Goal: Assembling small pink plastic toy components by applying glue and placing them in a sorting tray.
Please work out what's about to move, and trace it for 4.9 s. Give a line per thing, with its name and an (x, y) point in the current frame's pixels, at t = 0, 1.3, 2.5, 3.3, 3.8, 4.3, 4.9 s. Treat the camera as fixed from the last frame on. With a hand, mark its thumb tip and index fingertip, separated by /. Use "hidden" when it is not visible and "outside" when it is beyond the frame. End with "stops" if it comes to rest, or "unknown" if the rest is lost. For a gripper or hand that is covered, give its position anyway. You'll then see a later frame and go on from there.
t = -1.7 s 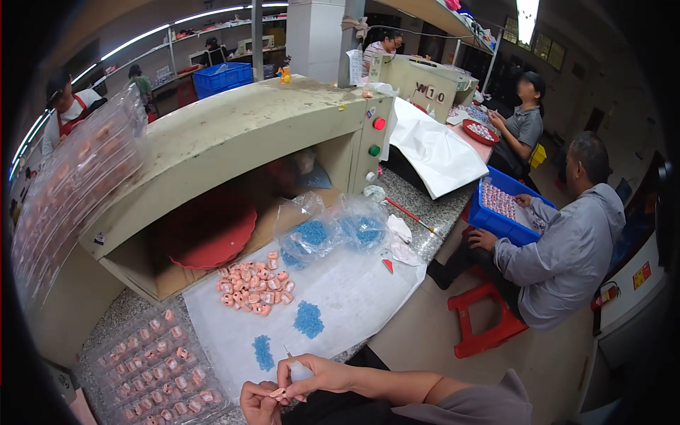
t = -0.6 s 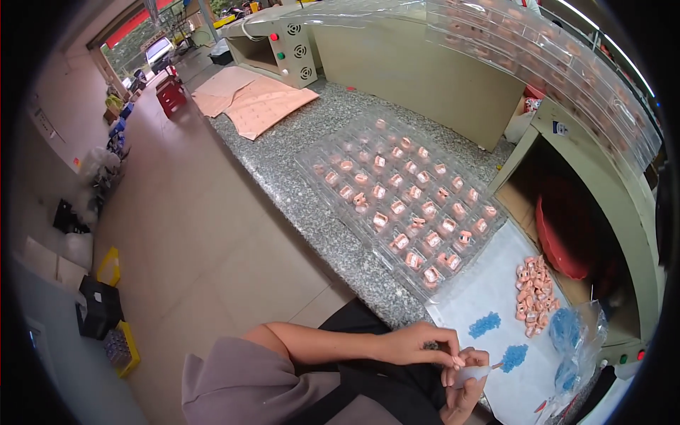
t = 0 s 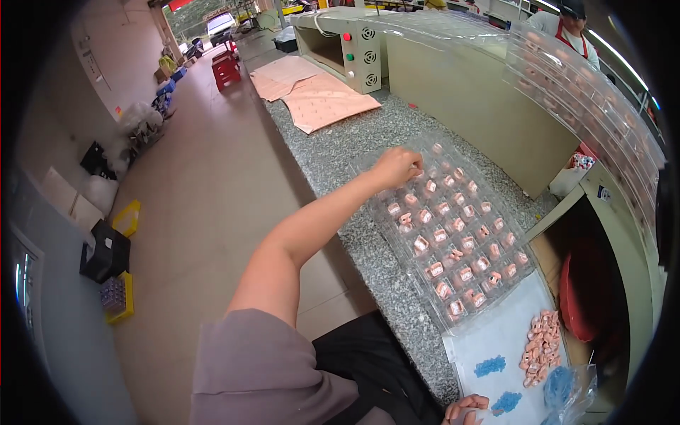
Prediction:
translucent glue bottle with needle tip: (467, 416) (524, 399) (512, 399) (506, 395) (527, 403) (522, 390) (524, 387)
small pink toy head: hidden (515, 348) hidden (500, 351) (503, 346) (503, 353) (504, 360)
left hand: (417, 174)/(417, 169) (514, 352)/(518, 345) unknown
right hand: (476, 416)/(479, 399) (521, 403)/(528, 395) (497, 397)/(520, 403) (495, 394)/(517, 401) (523, 398)/(532, 402) (522, 385)/(527, 385) (519, 383)/(522, 379)

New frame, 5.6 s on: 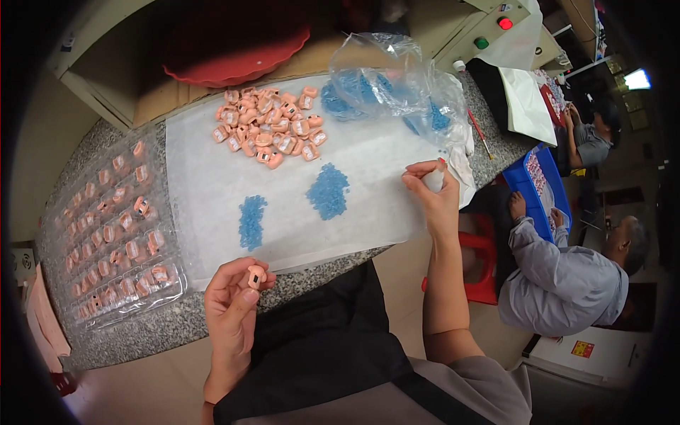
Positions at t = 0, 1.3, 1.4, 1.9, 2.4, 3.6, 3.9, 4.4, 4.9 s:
translucent glue bottle with needle tip: (433, 180) (429, 200) (419, 199) (398, 197) (438, 77) (383, 220) (335, 251) (327, 257) (333, 271)
small pink toy head: (256, 276) (270, 271) (270, 268) (267, 267) (262, 274) (266, 278) (268, 281) (268, 290) (274, 288)
tiny blue plastic insert: hidden hidden hidden hidden hidden hidden hidden (302, 272) (293, 293)
left hand: (255, 291)/(251, 259) (268, 284)/(264, 254) (269, 283)/(264, 252) (265, 284)/(261, 251) (258, 289)/(256, 257) (264, 295)/(261, 263) (267, 299)/(264, 266) (269, 307)/(263, 277) (275, 309)/(266, 297)
right hand: (409, 176)/(413, 173) (405, 186)/(414, 181) (401, 187)/(407, 182) (379, 194)/(382, 188) (425, 79)/(434, 76) (347, 222)/(350, 217) (308, 264)/(312, 256) (306, 276)/(308, 262) (294, 294)/(303, 279)

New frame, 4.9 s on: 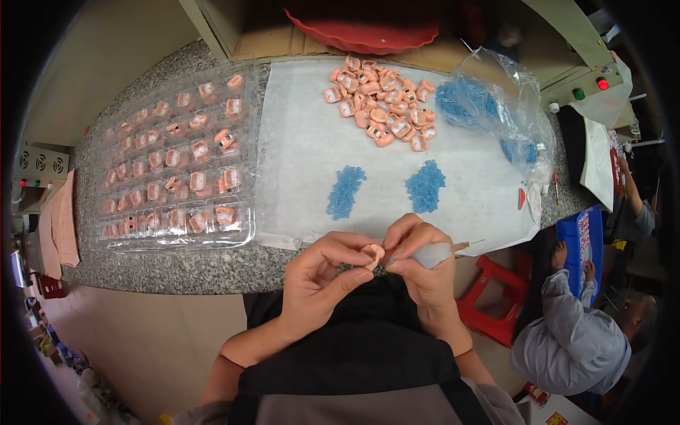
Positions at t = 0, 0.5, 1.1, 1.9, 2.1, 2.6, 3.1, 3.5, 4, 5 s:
translucent glue bottle with needle tip: (432, 254) (425, 262) (422, 246) (428, 300) (439, 289) (469, 302) (463, 294) (457, 289) (428, 280) (435, 306)
small pink toy head: (373, 255) (371, 262) (382, 260) (391, 309) (396, 306) (420, 313) (415, 308) (411, 304) (369, 267) (345, 259)
left hand: (365, 276)/(364, 262) (365, 281)/(363, 271) (370, 273)/(373, 269) (376, 309)/(377, 305) (380, 306)/(383, 300) (403, 321)/(415, 310) (394, 311)/(405, 297) (403, 315)/(410, 299) (374, 285)/(363, 249) (355, 273)/(350, 245)
right hand: (387, 267)/(400, 254) (378, 271)/(389, 263) (386, 266)/(386, 242) (398, 317)/(395, 303) (402, 313)/(402, 301) (433, 325)/(432, 313) (427, 321)/(427, 310) (423, 309)/(423, 299) (430, 288)/(433, 255) (411, 332)/(458, 297)

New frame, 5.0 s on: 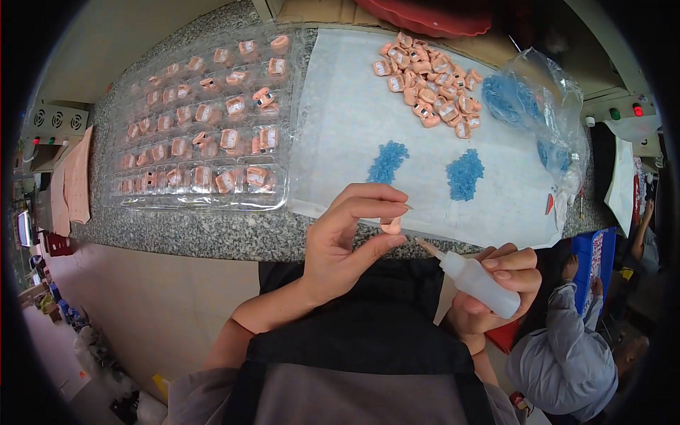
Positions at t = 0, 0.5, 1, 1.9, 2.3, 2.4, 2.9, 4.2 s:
translucent glue bottle with needle tip: (477, 284) (474, 282) (470, 284) (416, 157) (459, 196) (464, 201) (474, 213) (454, 250)
small pink toy head: (391, 224) (394, 225) (396, 226) (346, 214) (370, 208) (382, 210) (398, 222) (394, 216)
tiny blue plastic insert: hidden hidden hidden hidden (423, 200) (428, 205) (437, 223) hidden
left hand: (398, 241)/(400, 210) (400, 242)/(405, 211) (400, 243)/(404, 212) (356, 232)/(346, 200) (377, 227)/(374, 195) (389, 229)/(385, 198) (404, 231)/(404, 211) (393, 224)/(404, 217)
right hand: (451, 308)/(498, 278) (445, 303)/(493, 278) (441, 304)/(489, 280) (418, 158)/(423, 155) (422, 198)/(428, 187) (428, 208)/(433, 193) (439, 227)/(442, 215) (404, 237)/(412, 223)

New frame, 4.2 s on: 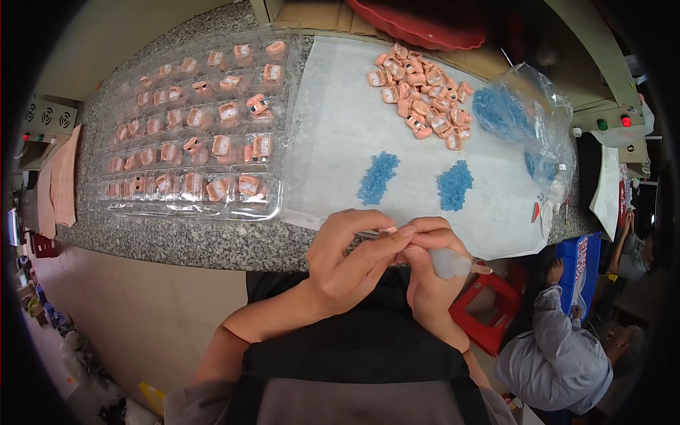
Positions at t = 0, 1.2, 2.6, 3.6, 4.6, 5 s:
translucent glue bottle with needle tip: (450, 263) (440, 257) (426, 246) (430, 245) (455, 226) (502, 224)
small pink toy head: (391, 231) (397, 260) (394, 245) (396, 244) (413, 225) (471, 218)
left hand: (389, 238)/(402, 233) (381, 247)/(380, 253) (375, 239)/(378, 243) (379, 237)/(378, 241) (395, 222)/(392, 221) (454, 213)/(450, 212)
right hand: (401, 251)/(409, 237) (411, 268)/(414, 260) (413, 240)/(409, 247) (414, 243)/(413, 244) (435, 228)/(426, 225) (493, 221)/(483, 216)

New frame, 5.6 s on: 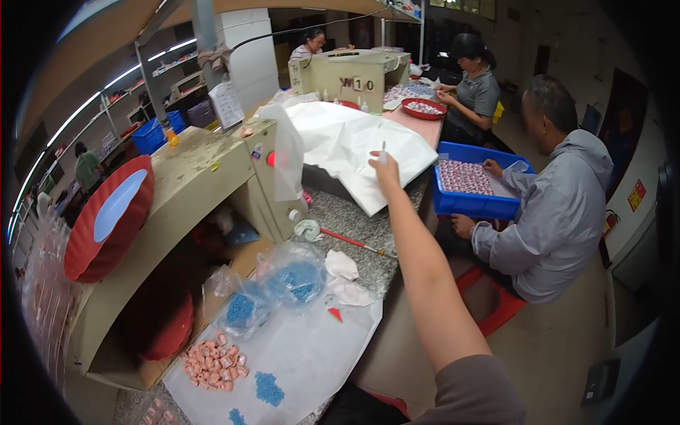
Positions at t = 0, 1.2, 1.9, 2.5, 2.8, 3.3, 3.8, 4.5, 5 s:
translucent glue bottle with needle tip: (382, 159) (360, 162) (319, 323) outside outside outside outside outside (300, 410)
right hand: (366, 163)/(368, 156) (349, 162)/(355, 158) (299, 322)/(300, 317) outside outside outside outside outside (300, 417)/(291, 407)

